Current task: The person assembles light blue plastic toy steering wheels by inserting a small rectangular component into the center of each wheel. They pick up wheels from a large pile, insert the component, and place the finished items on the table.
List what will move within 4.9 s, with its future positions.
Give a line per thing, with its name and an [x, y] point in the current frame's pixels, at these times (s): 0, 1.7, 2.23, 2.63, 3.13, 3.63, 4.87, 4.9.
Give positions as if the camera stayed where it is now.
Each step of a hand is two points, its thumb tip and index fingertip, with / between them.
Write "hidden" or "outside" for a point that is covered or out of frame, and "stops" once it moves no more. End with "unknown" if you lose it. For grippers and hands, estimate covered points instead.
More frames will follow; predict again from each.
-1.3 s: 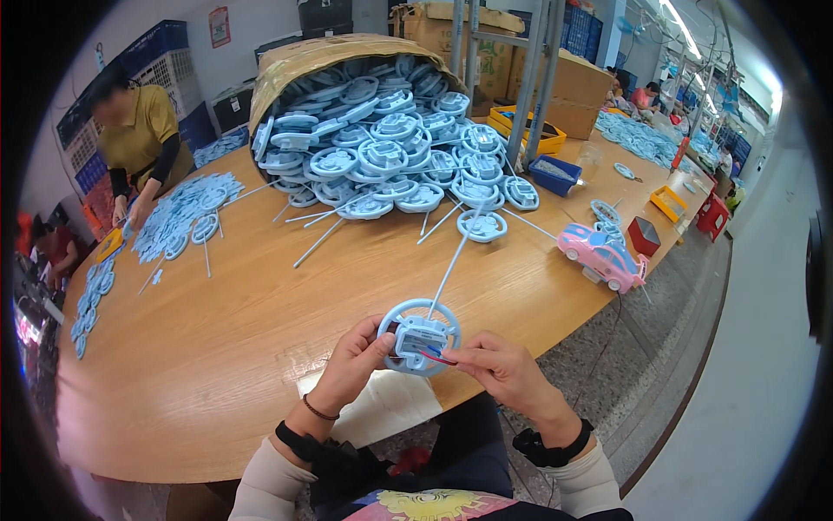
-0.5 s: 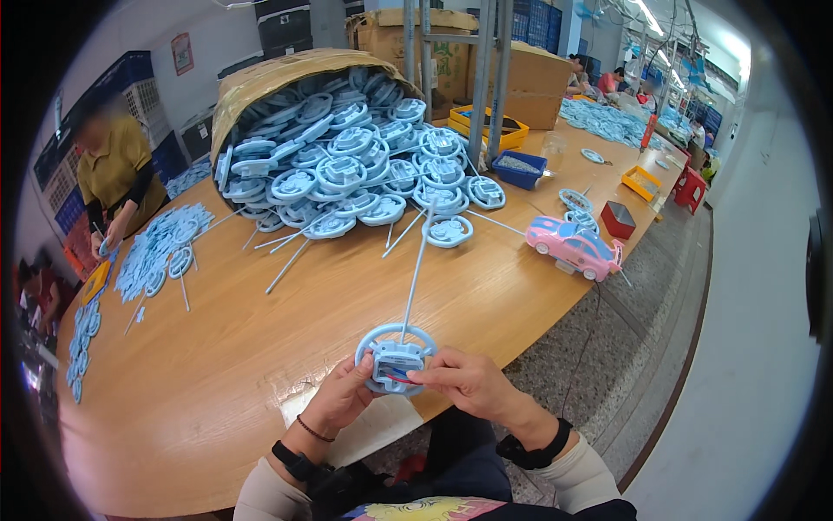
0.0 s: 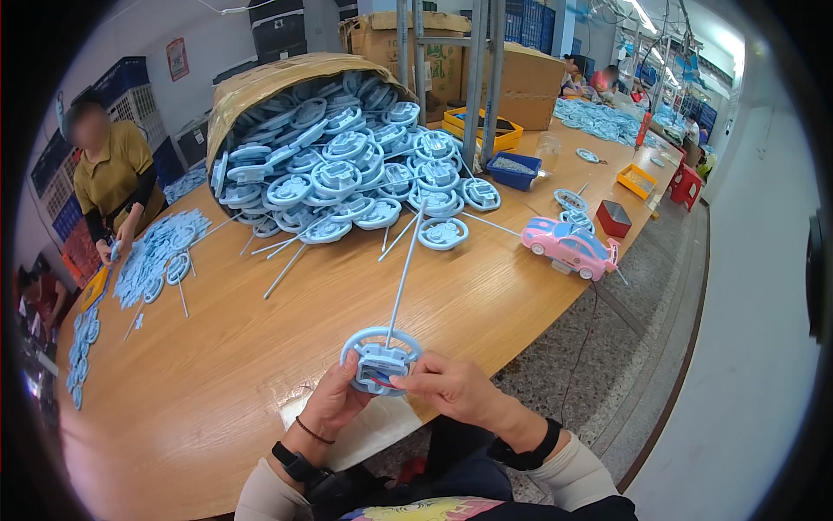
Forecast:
red and blue test wires: [385, 383] [473, 346] [404, 367] [405, 375] [399, 379] [424, 355] [458, 353] [459, 351]
light blue toy steering wheel: [381, 361] [201, 243] [201, 243] [201, 243] [201, 243] hidden hidden hidden
light blue toy steering wheel: [442, 234] [403, 268] [389, 351] [400, 358] [396, 363] [207, 262] hidden hidden
left hand: [349, 350]/[383, 346] [392, 254]/[391, 261] [362, 350]/[370, 331] [368, 354]/[382, 342] [362, 352]/[391, 352] [229, 279]/[250, 268] [430, 251]/[428, 216] [425, 256]/[425, 220]
right hand: [418, 389]/[395, 382] [489, 364]/[485, 349] [432, 377]/[416, 364] [433, 386]/[414, 375] [425, 386]/[408, 377] [442, 367]/[430, 352] [475, 367]/[469, 354] [475, 366]/[470, 354]

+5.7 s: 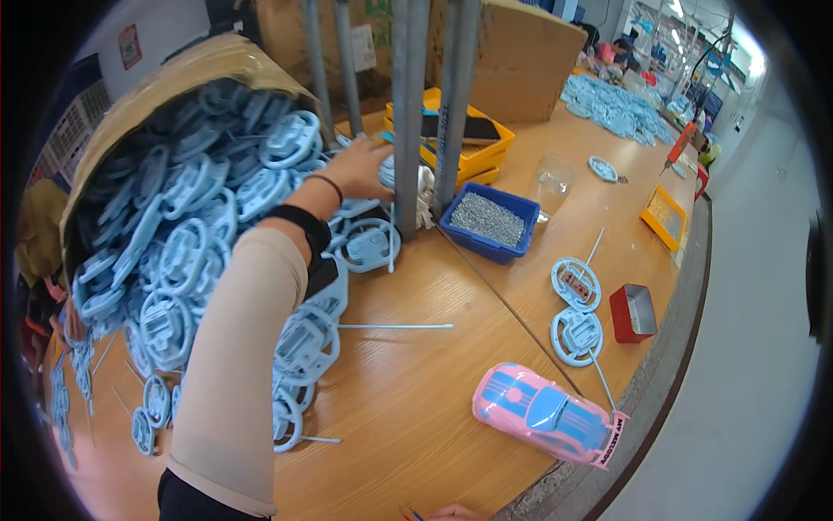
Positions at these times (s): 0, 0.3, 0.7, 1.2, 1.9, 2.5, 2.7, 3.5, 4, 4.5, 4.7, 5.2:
red and blue test wires: [414, 514] [410, 512] [404, 508] [407, 512] [410, 512] [414, 512] outside outside outside outside outside outside
light blue toy steering wheel: [387, 167] [380, 169] [371, 199] [336, 292] [404, 310] [406, 302] [394, 313] outside outside outside outside [239, 515]
light blue toy steering wheel: hidden [368, 142] [368, 142] [368, 142] [343, 242] [355, 238] stops
left hand: [391, 198]/[389, 150] [380, 208]/[371, 165] [350, 264]/[352, 205] [297, 354]/[307, 310] [351, 288]/[356, 242] [411, 336]/[409, 308] [376, 316]/[382, 300] outside outside outside outside [205, 504]/[225, 494]
right hand: outside outside outside/[424, 517] outside/[424, 517] outside/[424, 518] outside/[428, 518] outside outside outside outside outside outside

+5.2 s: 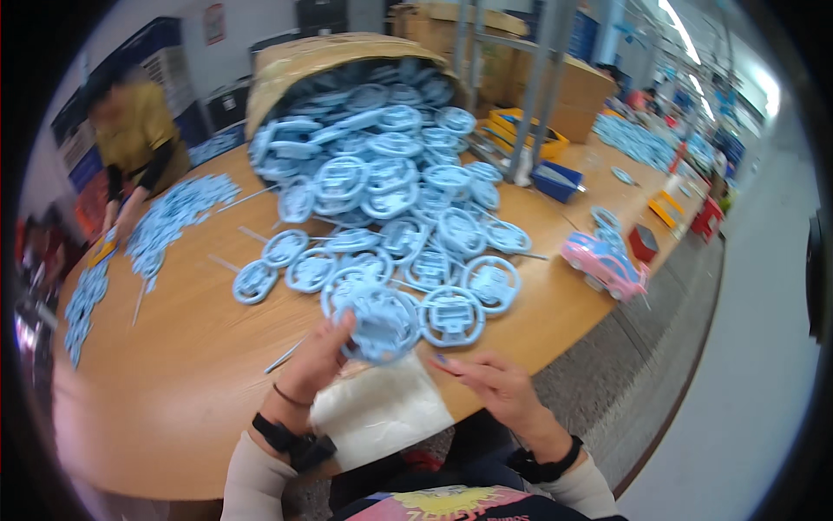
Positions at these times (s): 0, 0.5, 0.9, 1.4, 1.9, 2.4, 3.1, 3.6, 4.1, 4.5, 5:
red and blue test wires: [442, 362] [445, 378] [469, 352] [502, 327] [441, 373] [442, 387] [440, 399] [371, 384] [413, 369] [413, 372] [406, 364]
light blue toy steering wheel: [381, 324] [165, 228] hidden hidden hidden hidden hidden hidden hidden hidden hidden
light blue toy steering wheel: [349, 292] [356, 301] [378, 334] [431, 362] [413, 373] [418, 393] [431, 444] [292, 401] [106, 273] [106, 273] hidden
light blue toy steering wheel: [254, 281] [254, 281] [254, 281] [254, 281] [254, 281] [254, 281] [254, 281] [254, 281] [258, 277] [279, 301] [391, 352]
left hand: [348, 309]/[367, 309] [348, 319]/[370, 289] [376, 352]/[392, 327] [400, 351]/[416, 337] [389, 345]/[406, 343] [396, 349]/[411, 355] [396, 365]/[416, 372] [346, 348]/[374, 356] [267, 281]/[238, 271] [286, 323]/[259, 290] [363, 359]/[366, 323]
right hand: [463, 382]/[452, 364] [464, 392]/[454, 374] [457, 372]/[458, 350] [487, 352]/[485, 345] [469, 387]/[458, 373] [466, 399]/[455, 385] [463, 409]/[450, 397] [401, 396]/[385, 383] [433, 385]/[423, 369] [434, 386]/[425, 372] [431, 378]/[416, 364]

